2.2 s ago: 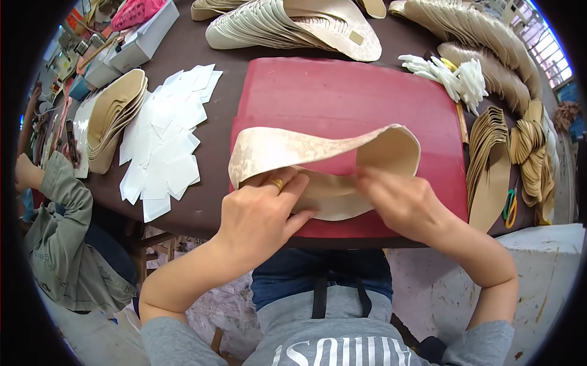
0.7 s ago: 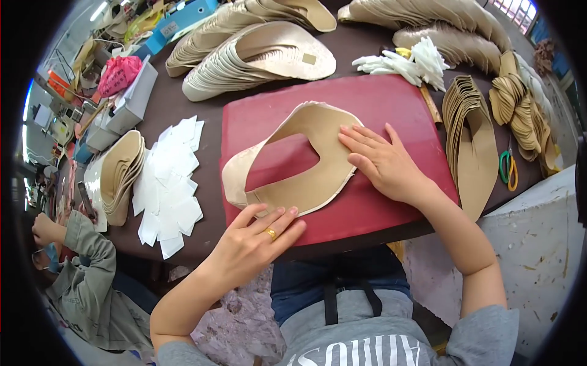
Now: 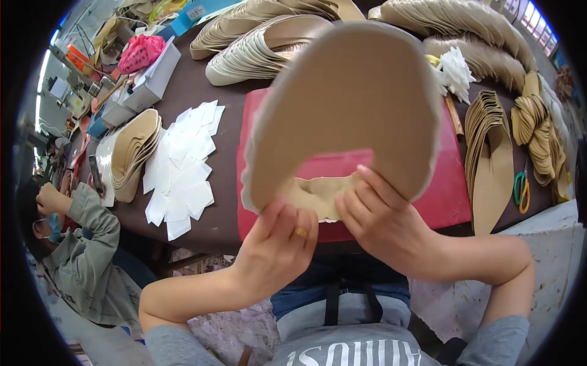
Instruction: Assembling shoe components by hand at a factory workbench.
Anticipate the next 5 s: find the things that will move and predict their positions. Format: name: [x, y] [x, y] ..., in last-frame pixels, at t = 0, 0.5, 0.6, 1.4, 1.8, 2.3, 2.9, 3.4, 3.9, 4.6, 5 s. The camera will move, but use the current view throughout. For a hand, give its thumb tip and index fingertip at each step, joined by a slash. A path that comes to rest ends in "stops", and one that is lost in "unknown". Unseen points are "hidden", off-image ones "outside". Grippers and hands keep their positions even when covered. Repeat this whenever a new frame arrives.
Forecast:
beige shoe upper with tan lining attached: [339, 124] [326, 129] [328, 127] [337, 165] [295, 156] [172, 155] [135, 155] [131, 168] stops
champagne shoe upper with white inside: [295, 35] [295, 35] [295, 35] [295, 35] [295, 35] [295, 35] [295, 35] [291, 54] [331, 120] [313, 152] [313, 152]
left hand: [294, 227]/[306, 209] [296, 224]/[300, 209] [294, 239]/[296, 229] [326, 235]/[328, 229] [237, 182]/[245, 189] [103, 200]/[115, 194] [130, 194]/[126, 188] [261, 97]/[267, 71] [150, 138]/[156, 127] [147, 220]/[145, 210] [151, 224]/[146, 213]
right hand: [364, 212]/[355, 199] [340, 221]/[329, 210] [345, 233]/[336, 223] [365, 223]/[362, 195] [389, 108]/[380, 113] [359, 140]/[355, 150] [332, 132]/[331, 134] [306, 68]/[304, 64] [296, 55]/[281, 54] [186, 208]/[184, 200] [158, 197]/[153, 189]

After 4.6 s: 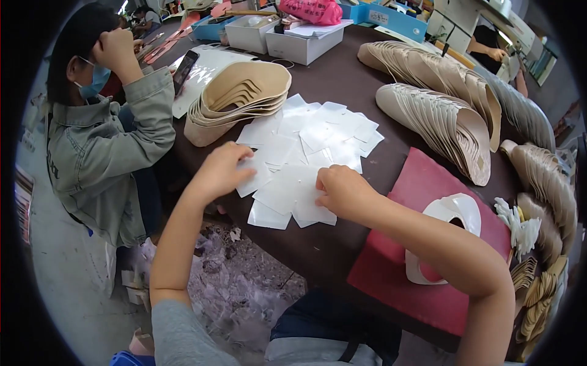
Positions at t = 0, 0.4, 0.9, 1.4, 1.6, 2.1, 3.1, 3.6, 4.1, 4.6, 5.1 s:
champagne shoe upper with white inside: [447, 224] [447, 224] [447, 224] [447, 224] [447, 224] [447, 224] [482, 225] [472, 225] [459, 229] [443, 229] [421, 247]
white heel reinforcement sheet: hidden hidden [259, 157] [258, 245] [346, 205] [443, 336] [527, 331] [522, 341] [512, 336] [496, 322] [480, 338]
left hand: [251, 172]/[253, 157] [248, 177]/[245, 158] [241, 160]/[251, 144] [232, 172]/[252, 165] [269, 221]/[286, 194] [394, 352]/[402, 340] [503, 347]/[526, 321] [517, 340]/[517, 329] [514, 335]/[509, 329] [494, 317]/[491, 306] [496, 314]/[497, 299]
right hand: [323, 200]/[324, 189] [286, 157]/[285, 144] [272, 145]/[272, 140] [301, 245]/[290, 234] [400, 262]/[406, 229] [448, 336]/[454, 327] unknown

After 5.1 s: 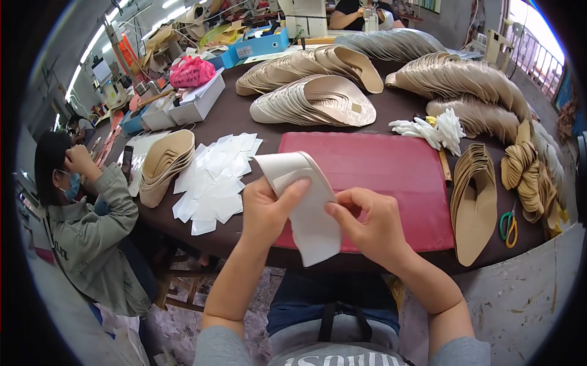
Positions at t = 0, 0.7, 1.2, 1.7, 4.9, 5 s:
champagne shoe upper with white inside: [301, 192] [318, 202] [330, 200] [321, 192] [363, 194] [364, 194]
white heel reinforcement sheet: [310, 212] [312, 213] [311, 209] [316, 193] [367, 193] [368, 193]
left hand: [297, 184]/[297, 176] [290, 201]/[294, 199] [285, 217]/[291, 212] [295, 282]/[316, 287] [355, 178]/[370, 168] [355, 179]/[371, 170]
right hand: [332, 208]/[333, 204] [349, 192]/[345, 199] [345, 192]/[341, 194] [358, 172]/[345, 175] [384, 183]/[382, 167] [384, 182]/[383, 167]

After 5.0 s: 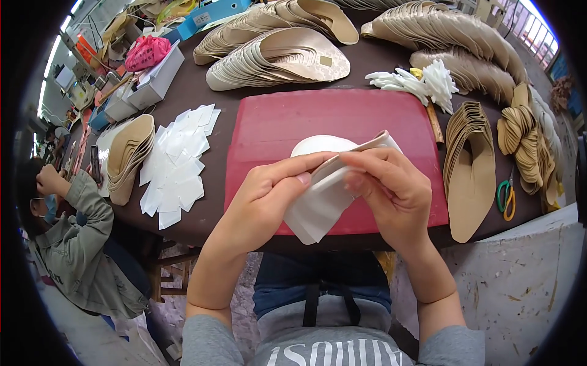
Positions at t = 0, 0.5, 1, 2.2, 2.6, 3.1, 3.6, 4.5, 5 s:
champagne shoe upper with white inside: [335, 178] [339, 180] [346, 172] [292, 180] [300, 176] [349, 159] [363, 140] [331, 185] [335, 187]
white heel reinforcement sheet: [323, 201] [329, 202] [340, 196] [294, 187] [306, 184] [359, 102] [369, 97] hidden hidden
tan shoe lining: [471, 183] [471, 183] [471, 183] [471, 183] [471, 183] [471, 183] [464, 188] [331, 183] [330, 185]
left hand: [300, 184]/[329, 162] [312, 183]/[333, 166] [333, 175]/[333, 163] [309, 212]/[313, 212] [314, 198]/[303, 166] [334, 95]/[342, 64] [403, 203]/[406, 179] [303, 195]/[289, 179] [302, 196]/[289, 178]
right hand: [347, 182]/[345, 160] [350, 173]/[357, 156] [357, 170]/[366, 155] [338, 165]/[346, 153] [363, 136]/[364, 127] [406, 190]/[412, 176] [476, 216]/[479, 207] [369, 191]/[369, 175] [368, 191]/[366, 180]

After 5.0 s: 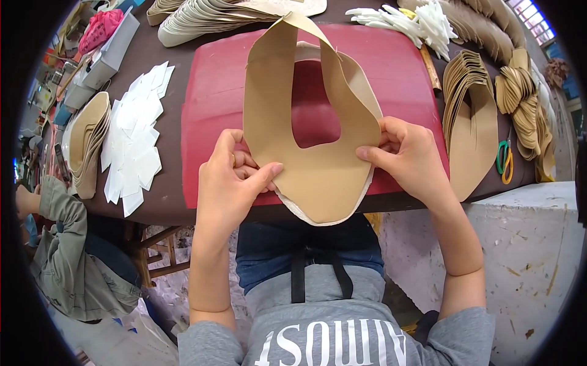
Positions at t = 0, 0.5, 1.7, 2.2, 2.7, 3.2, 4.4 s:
champagne shoe upper with white inside: [321, 151] [326, 141] [302, 137] [304, 131] [315, 103] [313, 106] [374, 90]
tan shoe lining: [314, 146] [307, 145] [314, 133] [316, 130] [314, 103] [311, 109] [391, 71]
left hand: [275, 167]/[255, 143] [344, 207]/[341, 165] [357, 183]/[370, 153] [362, 173]/[371, 144] [371, 155]/[376, 123] [382, 138]/[376, 119] [407, 113]/[404, 97]
right hand: [368, 155]/[365, 139] [369, 159]/[365, 143] [397, 104]/[391, 91] [394, 101]/[390, 94] [408, 88]/[395, 72] [406, 107]/[397, 93] [419, 89]/[425, 84]

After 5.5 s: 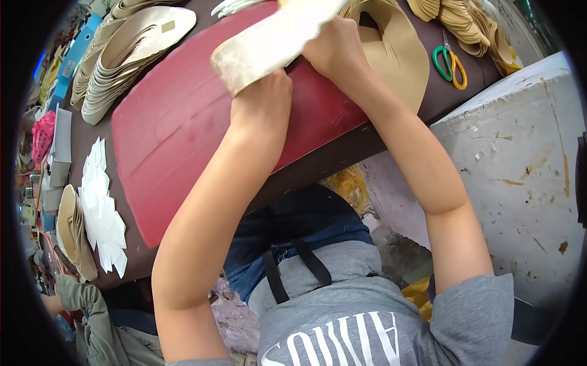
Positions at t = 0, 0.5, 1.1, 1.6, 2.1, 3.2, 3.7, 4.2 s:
champagne shoe upper with white inside: [271, 44] [243, 35] [132, 191] [128, 197] [123, 191] [69, 213] [76, 201] [84, 192]
tan shoe lining: hidden [254, 50] [145, 186] [137, 194] [132, 190] [64, 203] [112, 247] [118, 239]
left hand: [263, 83]/[259, 77] [214, 96]/[209, 108] [142, 242]/[130, 221] [138, 240]/[132, 228] [126, 245]/[121, 237] [106, 271]/[94, 264] [102, 249]/[100, 248] [105, 239]/[103, 237]
right hand: [296, 37]/[310, 35] [285, 46]/[294, 33] [173, 202]/[149, 191] [168, 212]/[145, 199] [165, 202]/[147, 195] [87, 285]/[78, 276] [131, 248]/[114, 242] [137, 232]/[121, 227]

